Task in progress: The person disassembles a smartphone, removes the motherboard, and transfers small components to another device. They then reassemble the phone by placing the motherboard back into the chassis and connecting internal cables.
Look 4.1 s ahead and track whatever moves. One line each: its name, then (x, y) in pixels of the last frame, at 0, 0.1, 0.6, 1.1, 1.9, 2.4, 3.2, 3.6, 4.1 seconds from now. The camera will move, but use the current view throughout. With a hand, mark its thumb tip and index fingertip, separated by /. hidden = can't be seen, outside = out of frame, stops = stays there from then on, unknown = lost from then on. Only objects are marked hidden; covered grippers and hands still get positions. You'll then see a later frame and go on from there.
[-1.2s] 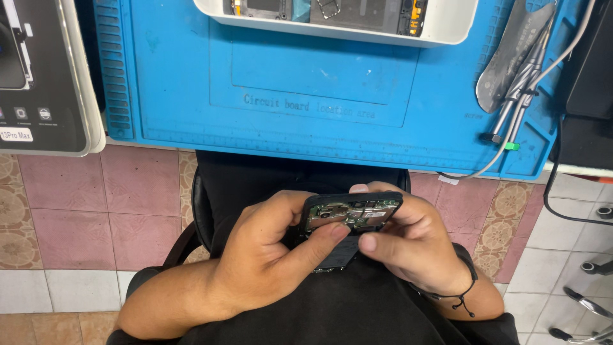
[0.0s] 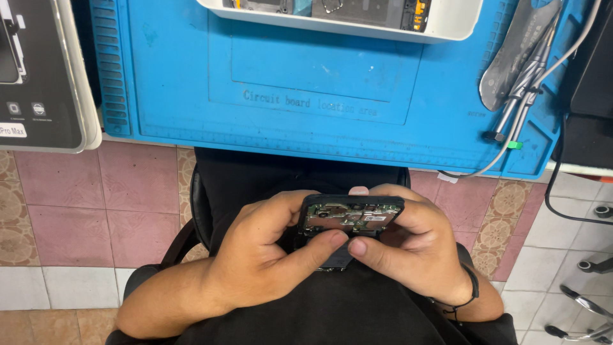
opened black smartphone with exposed motherboard: (345, 226) (345, 226) (344, 227) (344, 226) (347, 223) (349, 220) (364, 238) (330, 212) (334, 209)
left hand: (337, 243)/(332, 207) (336, 242)/(333, 205) (335, 244)/(332, 208) (334, 243)/(331, 206) (337, 239)/(336, 201) (341, 237)/(340, 195) (339, 255)/(341, 219) (319, 204)/(321, 165) (329, 210)/(324, 173)
right hand: (355, 245)/(354, 217) (356, 244)/(354, 217) (353, 244)/(354, 218) (353, 241)/(354, 215) (357, 238)/(355, 210) (365, 224)/(360, 191) (360, 249)/(364, 226) (371, 218)/(365, 176) (386, 204)/(380, 182)

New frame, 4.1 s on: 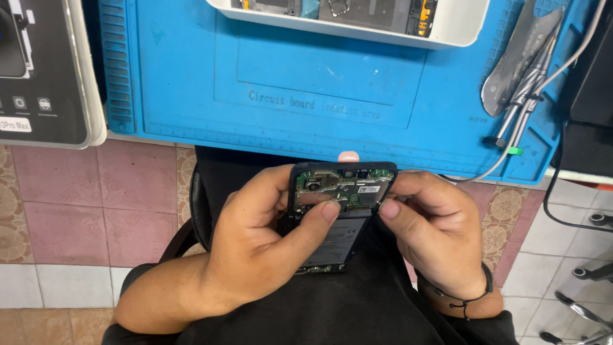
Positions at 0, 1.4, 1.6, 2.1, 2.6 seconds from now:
opened black smartphone with exposed motherboard: (335, 211) (350, 202) (356, 205) (364, 206) (364, 206)
left hand: (330, 212)/(327, 175) (342, 206)/(339, 172) (345, 212)/(343, 181) (355, 222)/(344, 195) (356, 221)/(349, 198)
right hand: (387, 207)/(382, 186) (395, 203)/(418, 168) (398, 203)/(407, 172) (398, 211)/(411, 186) (404, 214)/(415, 191)

